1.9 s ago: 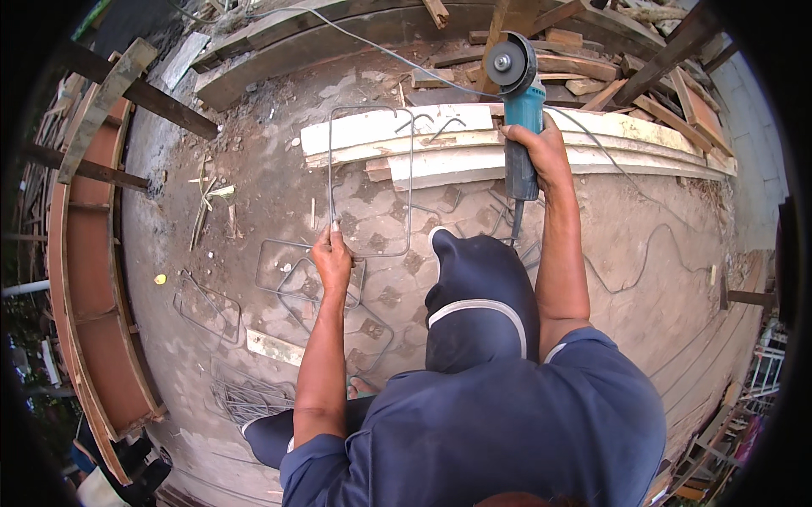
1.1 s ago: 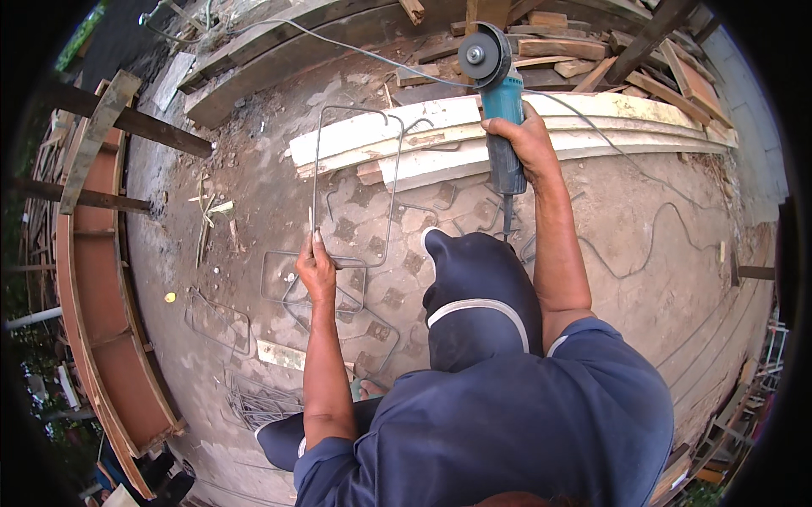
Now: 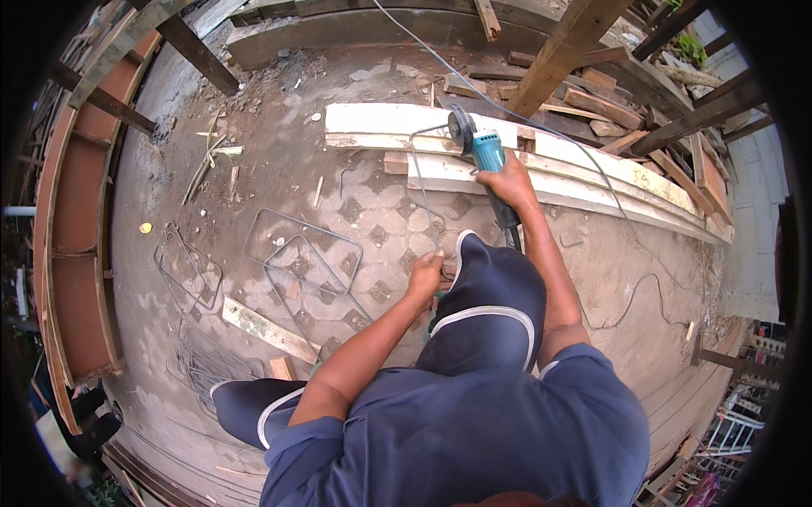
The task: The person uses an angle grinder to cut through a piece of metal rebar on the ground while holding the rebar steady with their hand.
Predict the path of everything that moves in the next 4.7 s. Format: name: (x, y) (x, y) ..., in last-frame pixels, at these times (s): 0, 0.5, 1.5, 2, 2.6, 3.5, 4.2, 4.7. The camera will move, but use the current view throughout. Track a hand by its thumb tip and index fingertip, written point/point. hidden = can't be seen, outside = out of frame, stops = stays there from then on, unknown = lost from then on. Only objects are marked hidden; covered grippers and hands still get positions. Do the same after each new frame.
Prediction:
teal angle grinder: (488, 155) (480, 145) (478, 141) (479, 141) (477, 140) (478, 144) (486, 146) (573, 138)
left hand: (443, 252)/(453, 258) (451, 249)/(461, 254) (457, 246)/(468, 257) (459, 246)/(470, 257) (456, 248)/(466, 258) (455, 249)/(464, 259) (446, 246)/(454, 255) (401, 235)/(408, 237)
right hand: (482, 175)/(503, 154) (475, 166)/(495, 148) (475, 164)/(494, 144) (475, 165)/(494, 142) (473, 163)/(493, 142) (472, 166)/(494, 144) (480, 170)/(501, 150) (556, 145)/(569, 140)

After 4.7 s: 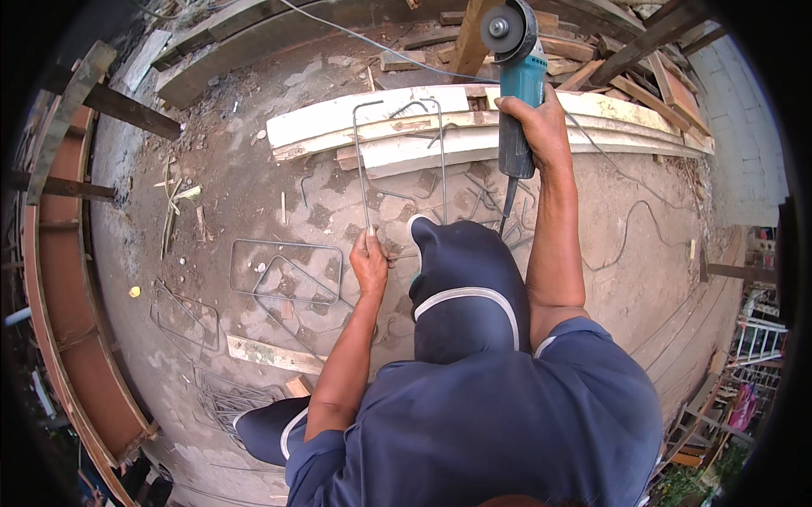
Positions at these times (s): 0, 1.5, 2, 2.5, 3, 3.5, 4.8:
teal angle grinder: (520, 86) (518, 88) (513, 78) (496, 86) (495, 92) (486, 94) (444, 121)
rectangular rebar stirrup: (402, 177) (192, 363) (176, 312) (176, 312) (176, 312) (176, 312) hidden
rectangular rebar stirrup: (287, 270) (287, 270) (287, 270) (285, 271) (339, 261) (346, 266) (414, 171)
left hand: (372, 230)/(381, 230) (193, 395)/(202, 391) (308, 289)/(315, 304) (307, 291)/(303, 281) (328, 284)/(307, 283) (372, 324)/(360, 323) (395, 222)/(411, 237)
right hand: (503, 99)/(517, 89) (506, 75)/(504, 73) (490, 86)/(496, 77) (477, 102)/(487, 86) (470, 106)/(481, 94) (466, 107)/(475, 96) (436, 144)/(455, 121)

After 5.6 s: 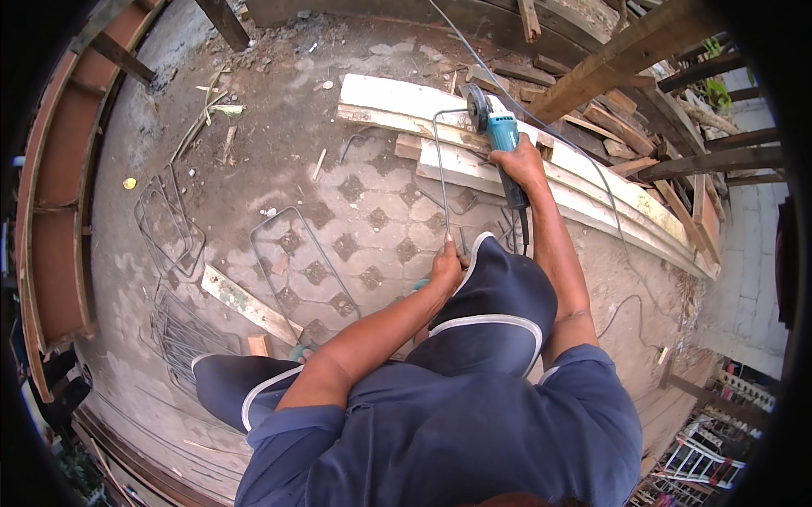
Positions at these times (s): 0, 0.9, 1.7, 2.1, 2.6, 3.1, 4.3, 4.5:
teal angle grinder: (502, 137) (504, 135) (503, 131) (502, 131) (502, 131) (502, 131) (512, 147) (531, 140)
left hand: (445, 230)/(457, 249) (451, 231)/(469, 255) (450, 231)/(459, 239) (448, 229)/(460, 241) (448, 231)/(457, 237) (446, 230)/(456, 238) (441, 232)/(447, 238) (434, 228)/(441, 235)
right hand: (494, 156)/(516, 143) (493, 154)/(520, 140) (492, 153)/(519, 139) (491, 152)/(518, 140) (492, 154)/(519, 139) (492, 153)/(519, 139) (501, 165)/(527, 153) (517, 160)/(539, 151)

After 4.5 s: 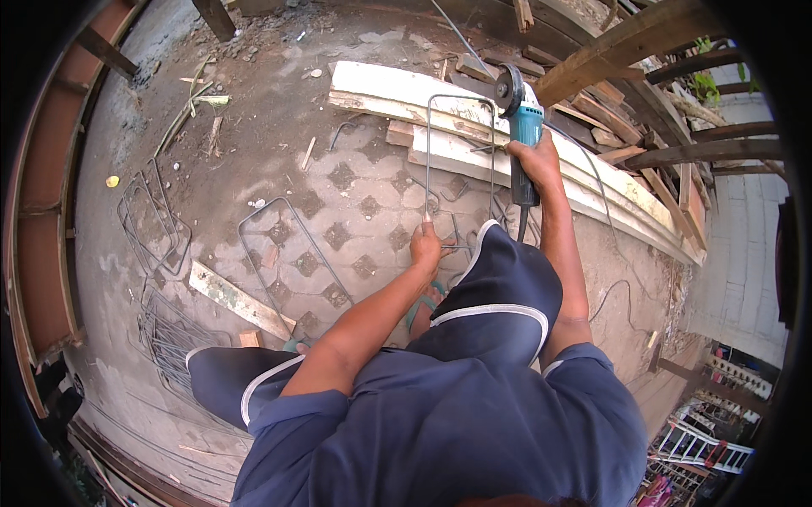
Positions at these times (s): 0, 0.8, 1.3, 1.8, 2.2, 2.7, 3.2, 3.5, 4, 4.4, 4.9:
teal angle grinder: (525, 128) (594, 144) (611, 157) (548, 132) (484, 147) (483, 143) (479, 139) (498, 146) (575, 135) (578, 138) (559, 134)
rectangular rebar stirrup: (461, 172) (428, 129) (446, 132) (427, 176) (443, 185) (449, 184) (448, 183) (460, 188) (446, 213) (427, 194) (182, 250)
left hand: (427, 215)/(433, 223) (359, 183)/(352, 206) (393, 179)/(375, 197) (382, 211)/(390, 233) (417, 224)/(431, 249) (420, 226)/(435, 250) (423, 230)/(438, 253) (424, 228)/(436, 251) (389, 225)/(389, 245) (358, 220)/(362, 247) (135, 279)/(151, 298)
right hand: (511, 147)/(532, 138) (583, 141)/(588, 141) (603, 148)/(604, 147) (536, 140)/(542, 135) (475, 164)/(494, 153) (473, 160)/(496, 150) (469, 158)/(495, 148) (480, 158)/(503, 148) (557, 140)/(566, 138) (563, 137)/(568, 134) (548, 129)/(546, 128)

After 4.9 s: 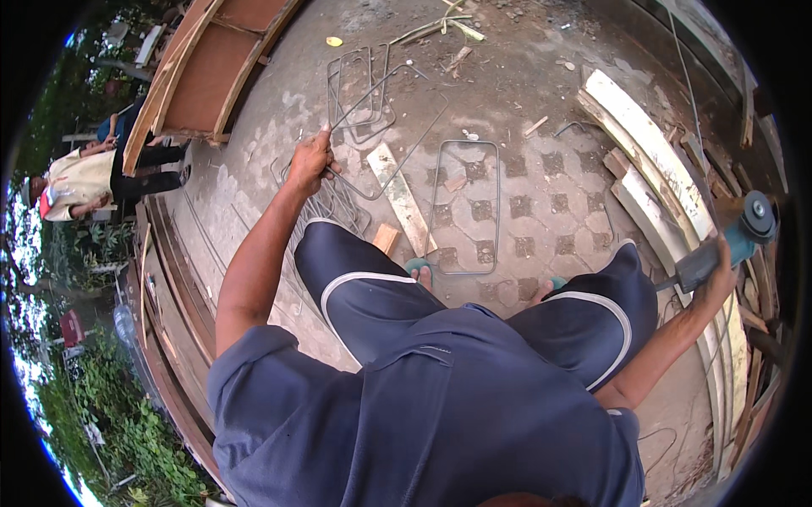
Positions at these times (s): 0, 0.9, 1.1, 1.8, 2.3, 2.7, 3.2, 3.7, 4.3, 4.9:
teal angle grinder: (726, 247) (711, 222) (706, 213) (703, 219) (698, 221) (699, 235) (710, 255) (718, 275) (718, 278) (716, 268)
rectangular rebar stirrup: (384, 131) (360, 87) (360, 87) hidden hidden hidden hidden hidden hidden hidden
rectangular rebar stirrup: (464, 207) (464, 207) (464, 207) (475, 188) (537, 172) (545, 174) (553, 183) (512, 228) (519, 179) (638, 234)
left hand: (327, 126)/(330, 150) (412, 211)/(395, 212) (438, 243)/(421, 240) (485, 196)/(482, 204) (481, 161)/(467, 152) (473, 144)/(471, 145) (527, 180)/(521, 171) (472, 226)/(469, 220) (464, 184)/(464, 204) (597, 251)/(592, 270)
right hand: (721, 236)/(719, 236) (699, 208)/(701, 212) (696, 203)/(698, 207) (690, 211)/(692, 214) (686, 216)/(691, 219) (685, 227)/(691, 229) (702, 246)/(705, 250) (709, 266)/(710, 270) (712, 270)/(713, 272) (701, 268)/(710, 272)

